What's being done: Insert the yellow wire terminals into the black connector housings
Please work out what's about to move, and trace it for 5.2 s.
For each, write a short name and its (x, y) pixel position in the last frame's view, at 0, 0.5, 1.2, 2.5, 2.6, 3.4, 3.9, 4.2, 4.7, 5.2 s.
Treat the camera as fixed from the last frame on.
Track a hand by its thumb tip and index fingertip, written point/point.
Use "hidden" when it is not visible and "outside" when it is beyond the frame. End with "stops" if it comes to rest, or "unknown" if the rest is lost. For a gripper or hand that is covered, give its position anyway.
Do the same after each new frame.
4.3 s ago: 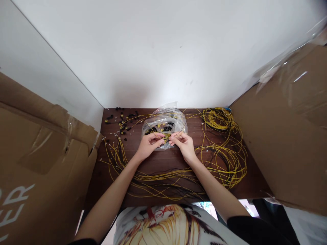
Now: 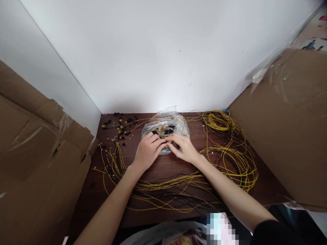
yellow and black wire with terminals: (167, 139) (161, 135) (159, 137) (168, 141) (169, 141) (169, 139) (166, 139) (165, 139) (165, 140) (170, 139)
left hand: (165, 145)/(166, 142) (150, 134)/(153, 133) (144, 128)/(142, 127) (166, 146)/(167, 144) (166, 146)/(167, 144) (167, 145)/(166, 142) (164, 141)/(163, 138) (164, 141)/(162, 135) (160, 136)/(157, 133) (168, 144)/(168, 140)
right hand: (169, 145)/(164, 142) (171, 141)/(169, 141) (170, 147)/(168, 146) (169, 146)/(169, 147) (170, 146)/(170, 147) (172, 142)/(172, 143) (170, 143)/(170, 145) (170, 144)/(168, 144) (170, 145)/(171, 148) (175, 142)/(168, 137)

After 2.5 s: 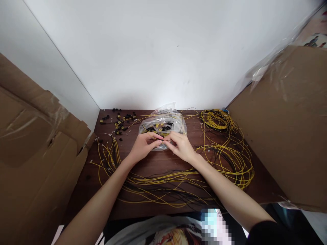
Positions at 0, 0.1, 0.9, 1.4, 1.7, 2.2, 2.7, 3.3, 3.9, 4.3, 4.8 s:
left hand: (162, 142)/(163, 140) (162, 142)/(163, 140) (163, 141)/(162, 138) (159, 137)/(160, 134) (160, 137)/(159, 131) (156, 132)/(153, 129) (164, 140)/(164, 136) (163, 139)/(164, 136) (163, 140)/(164, 135) (161, 137)/(159, 133) (157, 133)/(155, 129)
right hand: (165, 142)/(165, 143) (166, 142)/(165, 143) (168, 138)/(168, 140) (166, 139)/(166, 141) (166, 140)/(164, 140) (166, 142)/(167, 144) (170, 138)/(164, 133) (171, 137)/(170, 138) (165, 141)/(165, 137) (164, 143)/(164, 144) (164, 146)/(166, 148)

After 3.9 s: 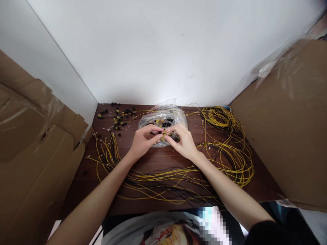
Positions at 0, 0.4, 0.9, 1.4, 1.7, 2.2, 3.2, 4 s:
left hand: (163, 136)/(164, 132) (161, 133)/(159, 129) (157, 129)/(155, 125) (159, 130)/(158, 126) (164, 138)/(166, 132) stops
right hand: (166, 137)/(165, 133) (164, 139)/(164, 141) (164, 142)/(165, 144) (164, 140)/(164, 141) (168, 134)/(166, 134) (167, 135)/(167, 136) (168, 136)/(168, 138) (167, 138)/(165, 139)

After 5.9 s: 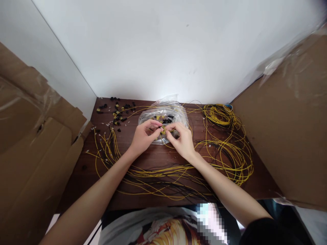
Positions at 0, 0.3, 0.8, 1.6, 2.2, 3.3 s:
left hand: (163, 130)/(162, 126) (165, 132)/(163, 129) (165, 133)/(163, 130) (166, 135)/(162, 133) (163, 131)/(163, 124) (158, 125)/(161, 123)
right hand: (168, 132)/(165, 131) (170, 130)/(165, 129) (168, 131)/(164, 129) (167, 132)/(162, 132) (174, 128)/(169, 125) (173, 133)/(169, 131)

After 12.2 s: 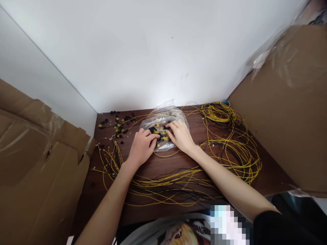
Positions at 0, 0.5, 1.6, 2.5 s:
left hand: (156, 139)/(160, 137) (157, 139)/(161, 137) (155, 136)/(160, 134) (156, 135)/(158, 130)

